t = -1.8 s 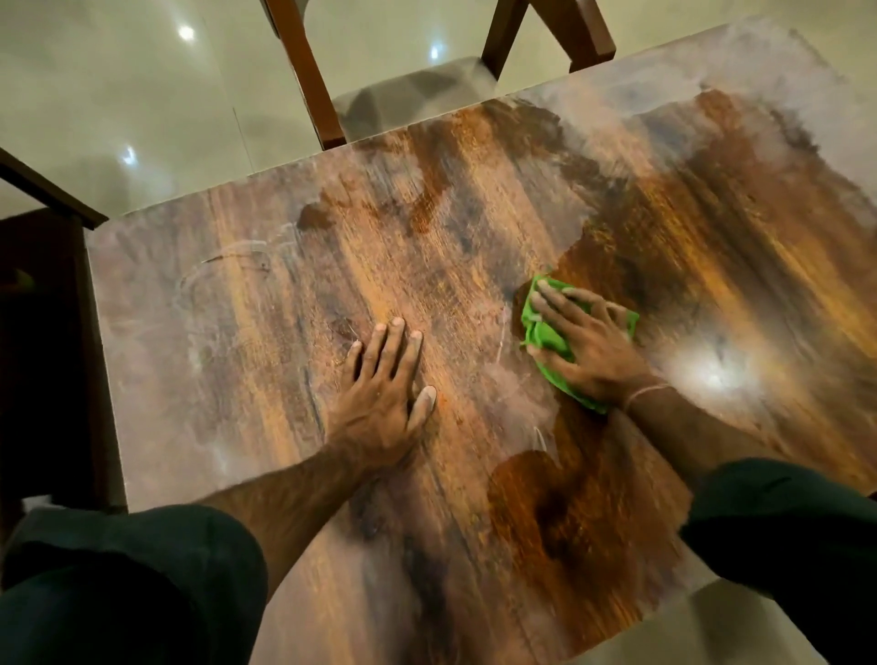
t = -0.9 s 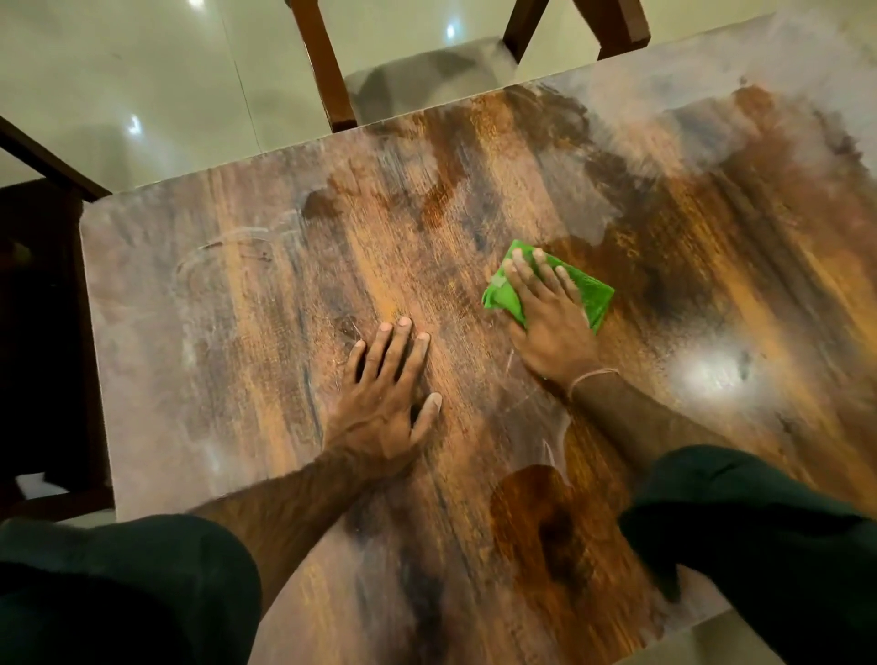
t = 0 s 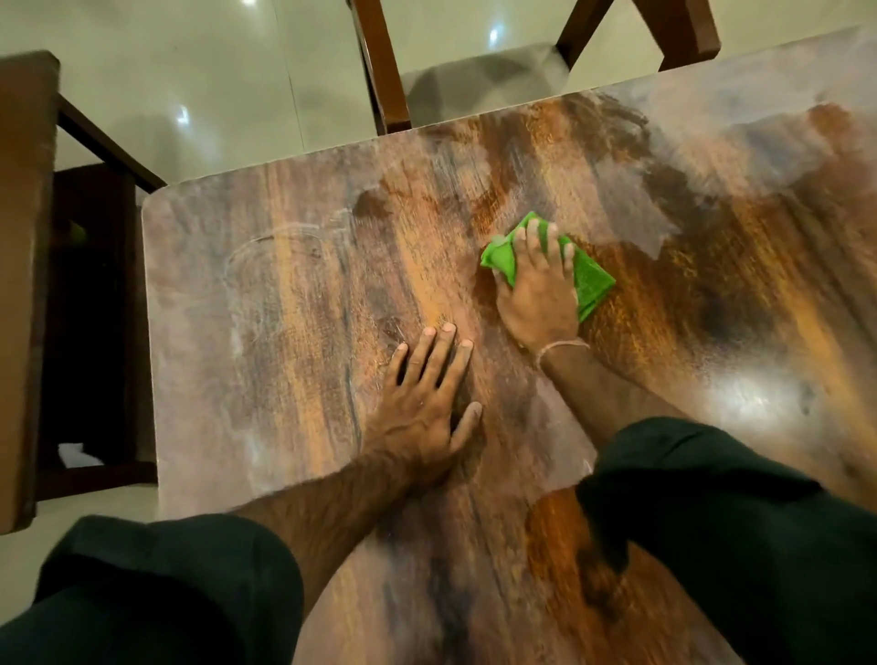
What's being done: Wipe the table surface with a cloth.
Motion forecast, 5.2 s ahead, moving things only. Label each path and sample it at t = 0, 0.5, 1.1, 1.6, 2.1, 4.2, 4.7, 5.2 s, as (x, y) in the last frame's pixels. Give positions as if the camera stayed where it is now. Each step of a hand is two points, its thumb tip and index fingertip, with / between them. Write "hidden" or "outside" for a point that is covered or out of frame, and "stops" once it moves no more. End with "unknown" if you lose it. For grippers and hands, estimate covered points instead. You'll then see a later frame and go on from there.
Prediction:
green cleaning cloth: (547, 271) (469, 271) (451, 248) (442, 199) (365, 187) (204, 210) (183, 250) (219, 256)
left hand: (474, 401)/(460, 342) (476, 402)/(459, 342) (400, 350)/(377, 297) (324, 304)/(289, 259) (324, 306)/(288, 259) unknown
right hand: (500, 270)/(524, 232) (425, 291)/(424, 244) (404, 268)/(415, 223) (401, 192)/(418, 154) (318, 194)/(327, 154) (160, 227)/(161, 185) (154, 278)/(134, 230) (187, 283)/(162, 235)

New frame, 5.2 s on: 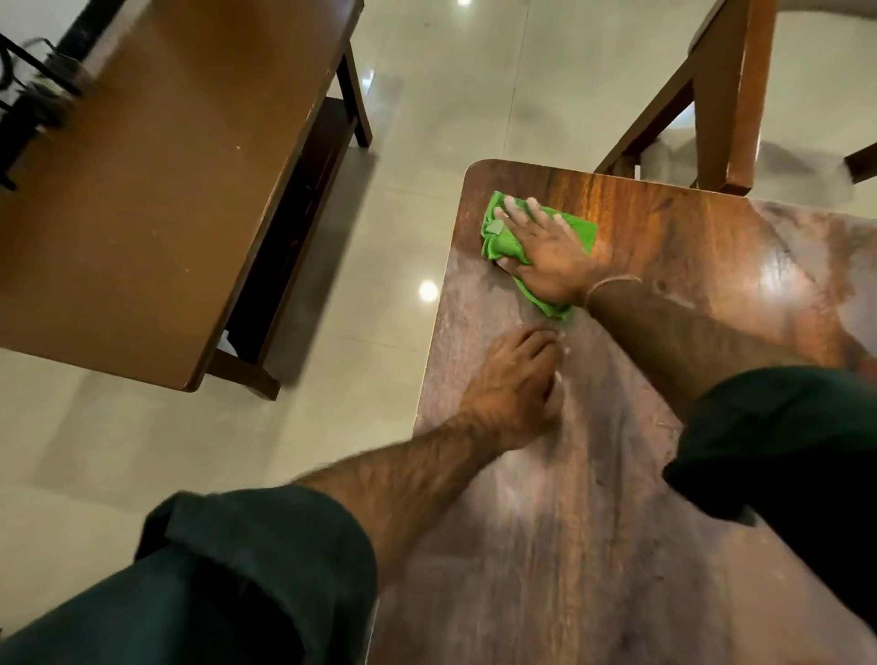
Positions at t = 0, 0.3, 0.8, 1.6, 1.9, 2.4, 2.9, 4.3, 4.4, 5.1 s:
green cleaning cloth: (536, 247) (507, 272) (501, 289) (606, 279) (561, 325) (500, 400) (462, 471) (614, 449) (634, 462) (685, 338)
left hand: (552, 376)/(553, 358) (443, 334)/(431, 314) (431, 311)/(453, 338) (454, 323)/(440, 281) (454, 321)/(443, 282) (432, 317)/(441, 288) (397, 355)/(444, 283) (565, 353)/(568, 309) (582, 342)/(584, 297) (594, 330)/(594, 286)
right hand: (494, 259)/(492, 205) (495, 301)/(466, 249) (465, 319)/(450, 261) (571, 263)/(602, 241) (530, 344)/(526, 302) (475, 433)/(463, 380) (437, 506)/(419, 445) (564, 445)/(590, 398) (592, 468)/(607, 415) (640, 326)/(665, 289)

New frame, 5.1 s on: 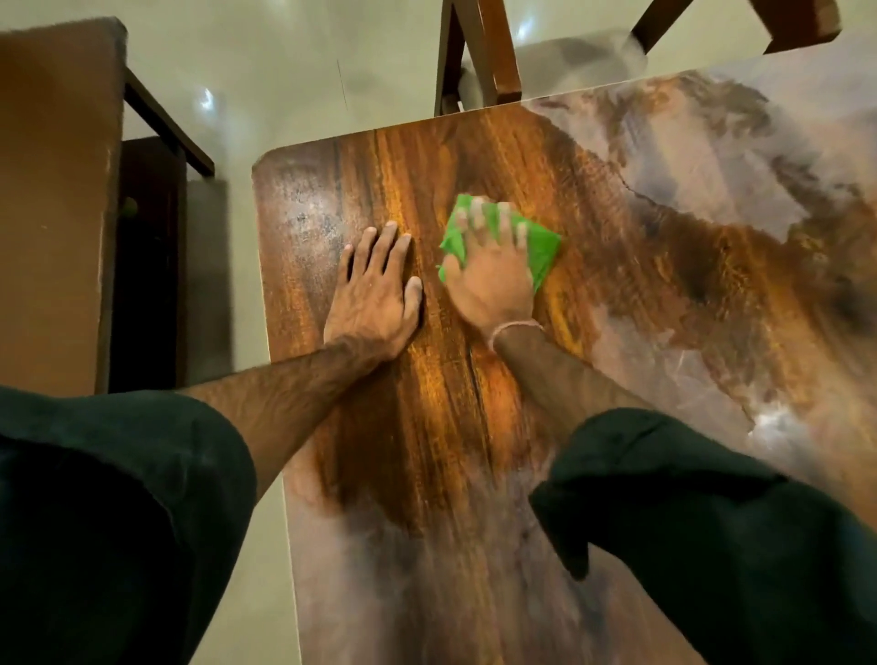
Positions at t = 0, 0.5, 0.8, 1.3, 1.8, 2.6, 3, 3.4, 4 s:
green cleaning cloth: (497, 251) (497, 277) (560, 268) (609, 319) (712, 291) (713, 240) (759, 279) (792, 340) (719, 457)
left hand: (414, 277)/(403, 235) (415, 280)/(403, 235) (417, 280)/(404, 236) (533, 281)/(519, 241) (600, 267)/(585, 225) (602, 266)/(588, 221) (601, 267)/(587, 222) (604, 268)/(588, 223) (588, 375)/(581, 326)
right hand: (451, 256)/(468, 213) (456, 303)/(456, 253) (515, 280)/(529, 235) (567, 336)/(574, 288) (674, 306)/(672, 262) (688, 252)/(678, 212) (717, 289)/(720, 248) (747, 345)/(765, 301) (669, 472)/(684, 414)

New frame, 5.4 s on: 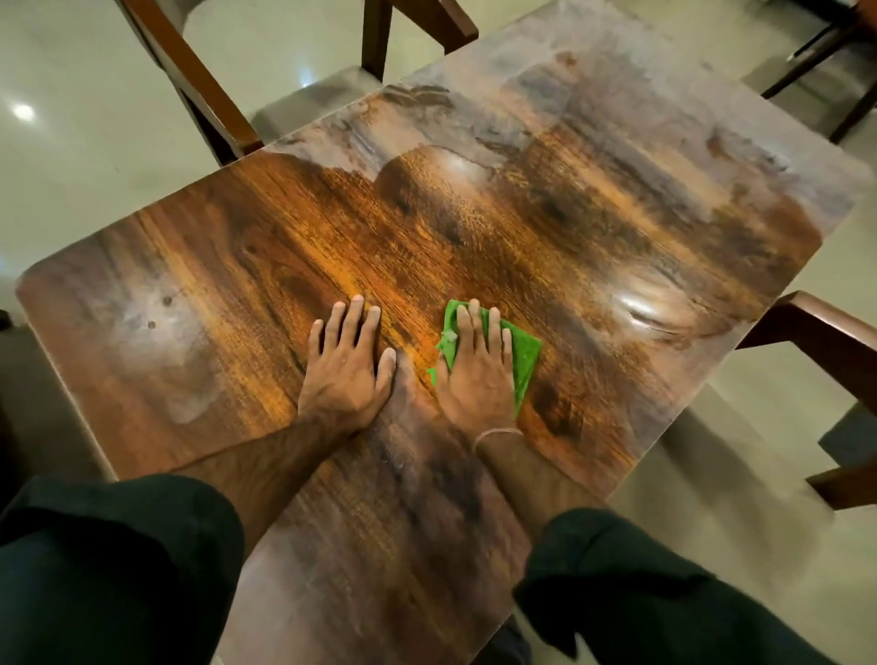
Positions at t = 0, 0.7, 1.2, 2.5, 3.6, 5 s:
green cleaning cloth: (484, 357) (469, 350) (427, 361) (571, 452) (348, 529) (269, 618)
left hand: (386, 350)/(370, 310) (334, 360)/(327, 330) (302, 386)/(289, 346) (459, 374)/(451, 330) (283, 389)/(315, 352) (247, 428)/(292, 386)
right hand: (441, 353)/(463, 316) (436, 361)/(438, 319) (386, 358)/(411, 315) (524, 437)/(570, 405) (309, 546)/(328, 479) (224, 608)/(282, 548)

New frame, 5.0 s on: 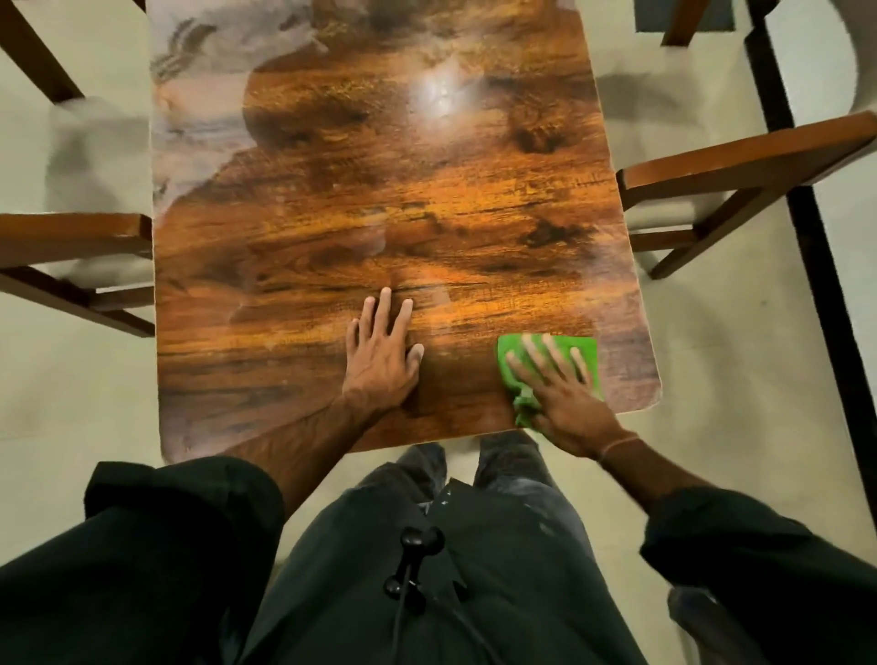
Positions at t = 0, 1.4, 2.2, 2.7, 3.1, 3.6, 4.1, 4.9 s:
green cleaning cloth: (548, 377) (615, 347) (610, 233) (487, 285) (370, 271) (444, 380) (284, 287) (391, 398)
left hand: (417, 342)/(404, 301) (467, 348)/(458, 296) (495, 316)/(470, 271) (404, 349)/(378, 308) (312, 368)/(289, 337) (304, 373)/(283, 336) (252, 373)/(225, 345) (340, 387)/(319, 345)
right hand: (524, 405)/(513, 353) (567, 336)/(600, 300) (583, 252)/(590, 207) (461, 328)/(441, 273) (329, 306)/(330, 256) (432, 432)/(404, 383) (239, 316)/(241, 268) (366, 446)/(354, 391)

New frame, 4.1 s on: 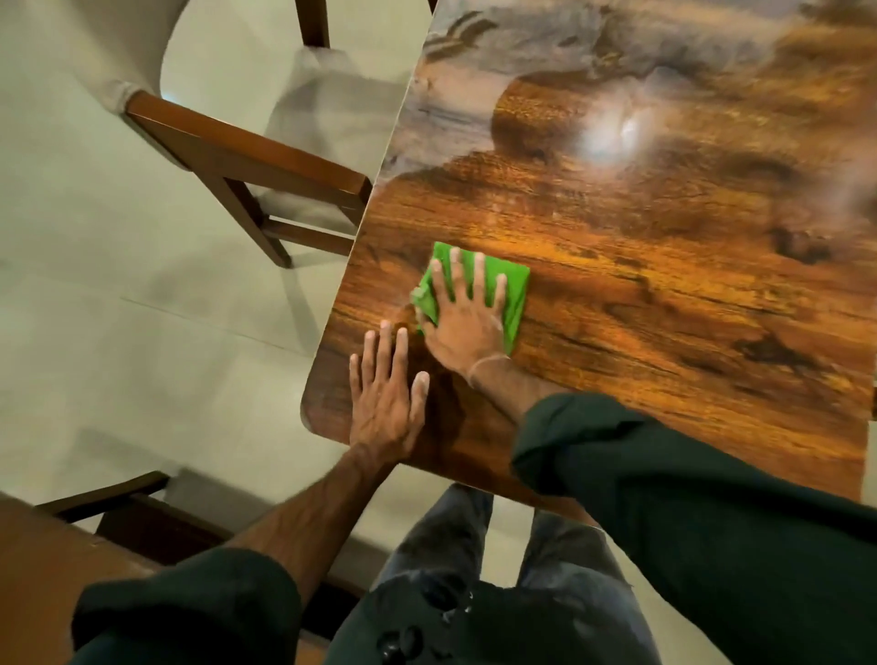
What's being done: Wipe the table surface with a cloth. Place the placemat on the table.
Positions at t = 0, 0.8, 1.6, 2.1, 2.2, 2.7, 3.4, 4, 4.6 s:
green cleaning cloth: (471, 298) (536, 454) (772, 533) (846, 564) (850, 566) (840, 577) outside outside outside
left hand: (420, 372)/(399, 331) (493, 422)/(486, 369) (703, 485)/(695, 425) (809, 534)/(792, 472) (829, 543)/(807, 480) outside/(844, 482) outside outside outside
right hand: (421, 309)/(439, 264) (492, 491)/(501, 430) (715, 552)/(734, 495) (798, 582)/(808, 523) (805, 584)/(812, 525) (834, 603)/(831, 557) outside outside outside

